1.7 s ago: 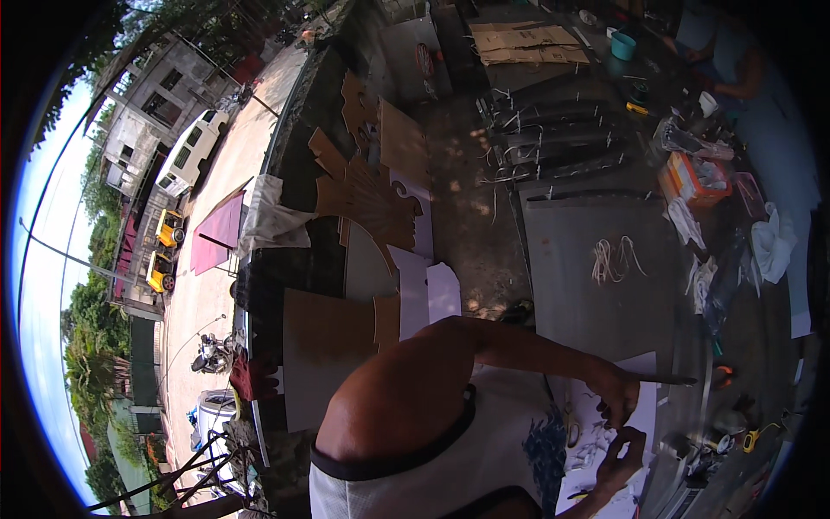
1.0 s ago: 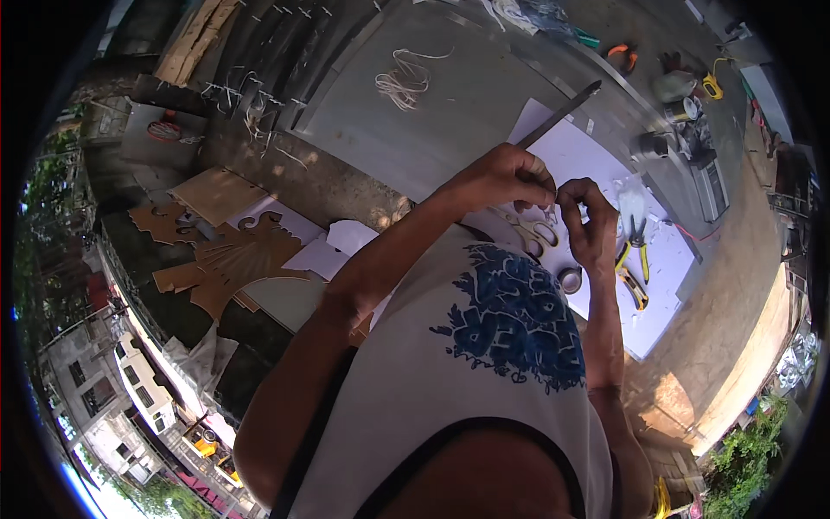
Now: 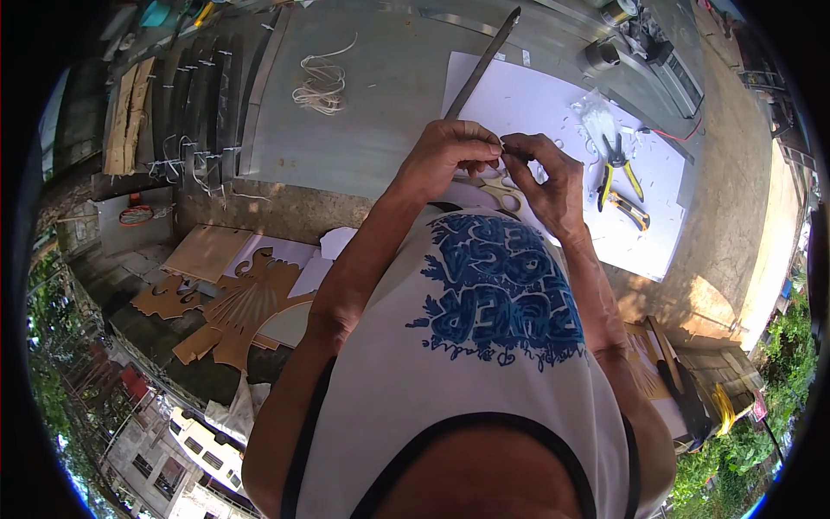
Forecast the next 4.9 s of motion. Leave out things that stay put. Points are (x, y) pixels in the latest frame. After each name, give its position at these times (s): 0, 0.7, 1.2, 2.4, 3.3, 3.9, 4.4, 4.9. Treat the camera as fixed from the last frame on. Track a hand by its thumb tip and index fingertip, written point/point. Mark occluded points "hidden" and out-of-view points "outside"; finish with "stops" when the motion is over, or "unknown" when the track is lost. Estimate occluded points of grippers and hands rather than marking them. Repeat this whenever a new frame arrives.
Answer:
black electrical tape roll: (557, 223) (557, 223) (557, 223) (557, 223) (557, 223) (557, 223) (557, 223) (575, 224)
white wired LED module string: (503, 157) (499, 157) (507, 156) (519, 129) (517, 139) (535, 128) (560, 135) (560, 132)
left hand: (494, 148)/(498, 149) (494, 152)/(499, 152) (498, 156)/(499, 153) (490, 141)/(492, 139) (490, 148)/(491, 141) (495, 140)/(501, 128) (498, 109)/(503, 96) (537, 165)/(542, 160)
right hand: (513, 159)/(510, 141) (508, 161)/(509, 153) (514, 160)/(515, 151) (508, 152)/(509, 140) (503, 156)/(495, 157) (515, 143)/(515, 142) (565, 134)/(572, 132) (577, 229)/(590, 212)

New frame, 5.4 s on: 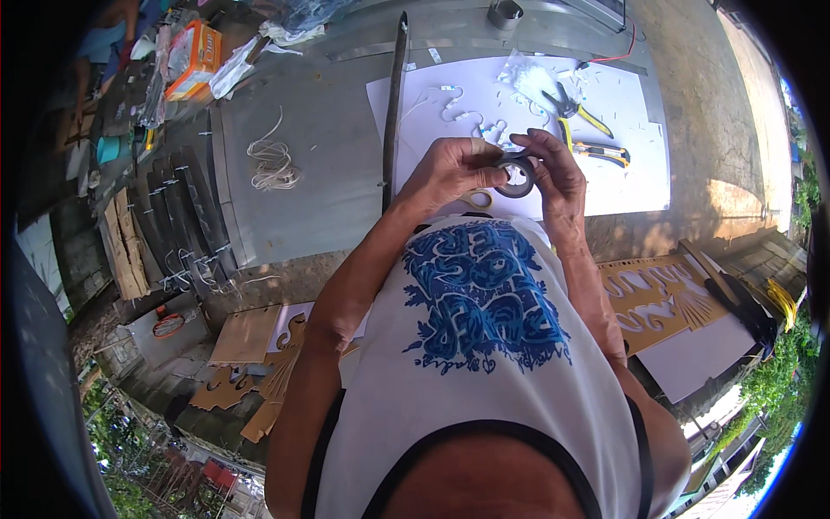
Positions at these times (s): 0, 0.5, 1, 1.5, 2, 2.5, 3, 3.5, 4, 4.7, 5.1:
black electrical tape roll: (515, 175) (479, 174) (481, 179) (468, 181) (447, 215) (440, 236) (403, 218) (390, 211) (401, 214) (411, 210) (413, 209)
cream-handled scissors: (472, 197) (472, 197) (472, 197) (472, 197) (472, 197) (472, 197) (458, 190) (507, 198) (508, 201) (500, 189) (507, 189)
left hand: (506, 181)/(505, 162) (489, 195)/(483, 161) (482, 196)/(484, 183) (488, 189)/(474, 171) (465, 207)/(466, 177) (459, 222)/(468, 168) (420, 196)/(427, 142) (415, 192)/(424, 118) (432, 204)/(451, 117) (442, 206)/(462, 120) (442, 207)/(463, 123)
right hand: (532, 158)/(528, 139) (510, 164)/(506, 166) (510, 166)/(506, 167) (505, 170)/(504, 170) (488, 143)/(480, 144) (479, 156)/(476, 158) (487, 194)/(482, 182) (539, 226)/(521, 204) (537, 232)/(526, 215) (526, 219)/(516, 200) (529, 217)/(519, 203)

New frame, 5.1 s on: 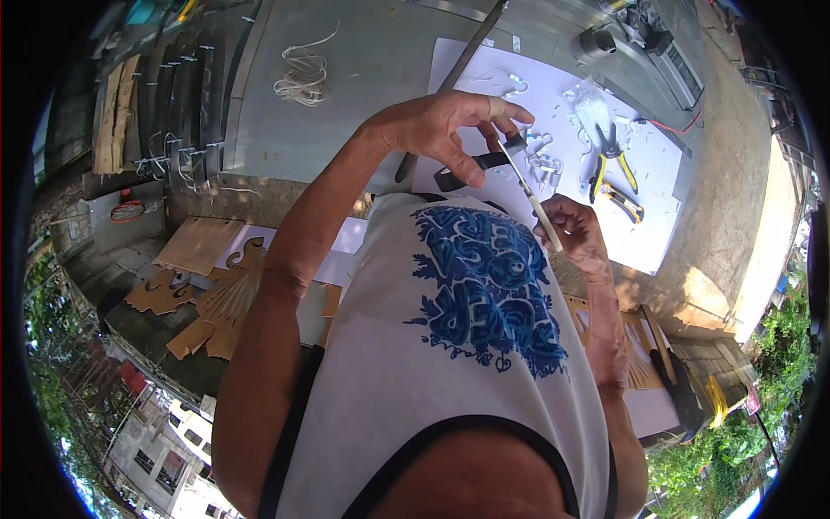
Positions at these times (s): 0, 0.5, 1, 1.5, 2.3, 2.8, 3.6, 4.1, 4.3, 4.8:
black electrical tape roll: (450, 179) (524, 146) (540, 142) (556, 138) stops
cream-handled scissors: (532, 197) (595, 185) (583, 179) (581, 160) stops
white wired LED module string: (537, 147) (537, 147) (537, 147) (537, 147) (529, 102) (532, 93) (498, 95) (489, 95) (487, 93) (488, 88)
short piece of black tape: (515, 144) (521, 139) (527, 134) (532, 131) (529, 126) (507, 120) (484, 121) stops
left hand: (478, 190)/(530, 121) (540, 151)/(563, 80) (565, 133)/(578, 87) (517, 155)/(528, 103) (476, 85)/(472, 75) (478, 93)/(478, 89) (474, 122)/(469, 119) (471, 127)/(467, 121) (472, 127)/(468, 120) (475, 117)/(473, 113)
right hand: (539, 231)/(535, 214) (592, 205)/(601, 199) (576, 204)/(580, 202) (548, 166)/(556, 152) (540, 126)/(533, 124) (521, 118)/(512, 116) (493, 123)/(487, 118) stops

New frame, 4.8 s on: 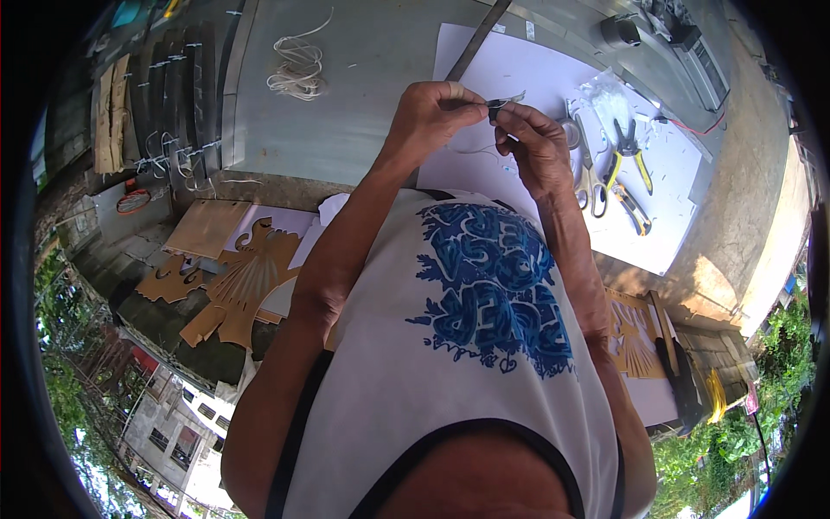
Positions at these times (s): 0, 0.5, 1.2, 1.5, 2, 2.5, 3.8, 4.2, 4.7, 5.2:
white wired LED module string: (494, 105) (489, 111) (492, 129) (493, 135) (491, 143) (486, 149) (486, 162) (489, 153) (506, 156) (507, 155)
short piece of black tape: (494, 110) (483, 110) (492, 121) (493, 127) (491, 134) (486, 132) (481, 150) (488, 139) (495, 138) (495, 135)
left hand: (483, 111)/(481, 106) (474, 110)/(472, 102) (483, 125)/(477, 107) (485, 133)/(477, 116) (481, 139)/(477, 124) (479, 131)/(481, 125) (474, 148)/(473, 140) (476, 141)/(476, 134) (484, 131)/(488, 127) (481, 138)/(487, 132)
right hand: (504, 116)/(499, 109) (502, 116)/(498, 91) (504, 122)/(497, 109) (503, 128)/(496, 115) (505, 133)/(495, 123) (514, 137)/(491, 126) (495, 152)/(492, 142) (502, 144)/(500, 138) (510, 146)/(504, 126) (503, 147)/(504, 136)

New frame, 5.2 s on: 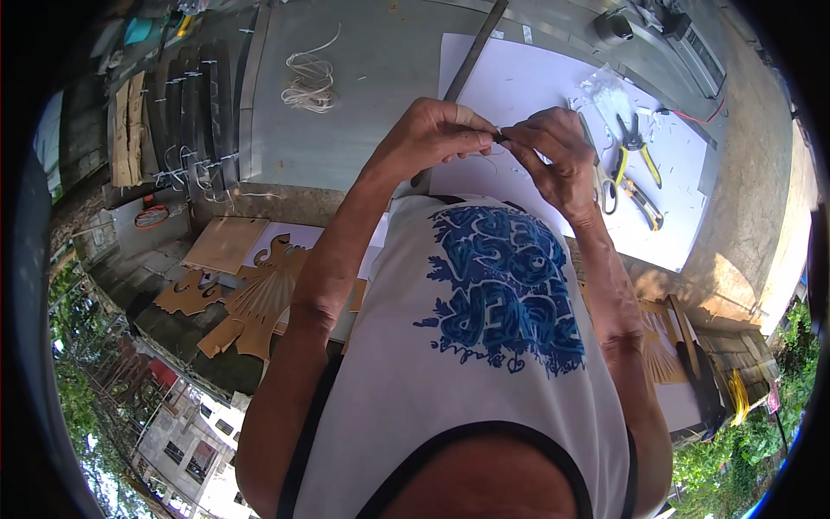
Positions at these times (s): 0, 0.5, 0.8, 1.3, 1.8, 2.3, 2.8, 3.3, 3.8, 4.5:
white wired LED module string: (499, 136) (501, 136) (505, 139) (508, 141) (497, 133) (503, 139) (507, 145) (499, 140) (503, 154) (506, 144)
left hand: (486, 139)/(492, 134) (491, 145)/(493, 135) (500, 152)/(497, 141) (493, 142)/(493, 142) (489, 142)/(489, 130) (492, 139)/(497, 133) (492, 142)/(493, 139) (488, 144)/(496, 138) (497, 157)/(505, 152) (496, 149)/(498, 146)
right hand: (507, 147)/(507, 136) (505, 144)/(508, 139) (510, 150)/(514, 147) (506, 153)/(515, 145) (513, 152)/(509, 138) (512, 149)/(512, 143) (508, 159)/(508, 140) (507, 154)/(507, 140) (510, 160)/(518, 155) (518, 158)/(516, 146)

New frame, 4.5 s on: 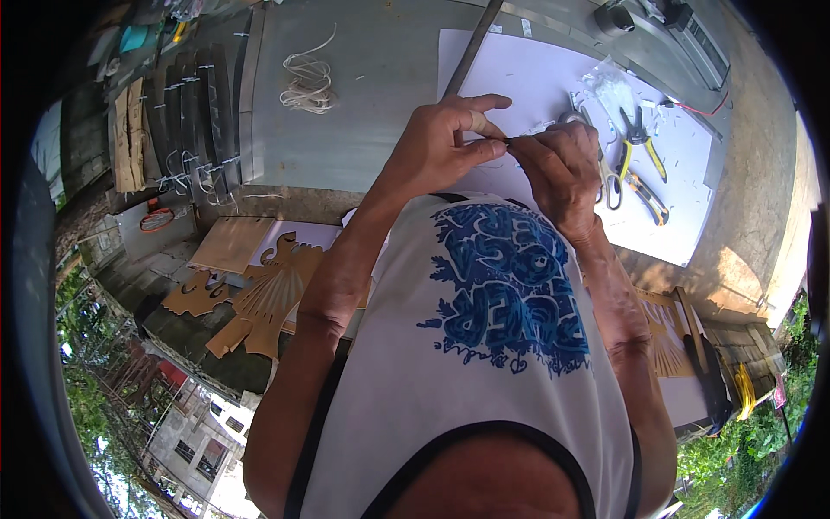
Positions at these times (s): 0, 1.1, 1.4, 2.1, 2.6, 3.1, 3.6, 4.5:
black electrical tape roll: (576, 122) (576, 122) (576, 122) (576, 122) (573, 126) (563, 137) (528, 139) (485, 199)
white wired LED module string: (507, 141) (510, 146) (503, 150) (506, 147) (511, 123) (529, 165) stops
left hand: (497, 146)/(499, 142) (497, 150)/(499, 146) (493, 152)/(494, 151) (497, 152)/(496, 147) (492, 143)/(499, 125) (533, 120)/(544, 106) (519, 158)/(523, 132) (504, 195)/(511, 161)
right hand: (520, 155)/(517, 143) (513, 164)/(516, 145) (517, 161)/(512, 151) (512, 156)/(513, 154) (557, 135)/(571, 124) (583, 151)/(578, 122) (552, 149)/(551, 142) (549, 173)/(548, 173)

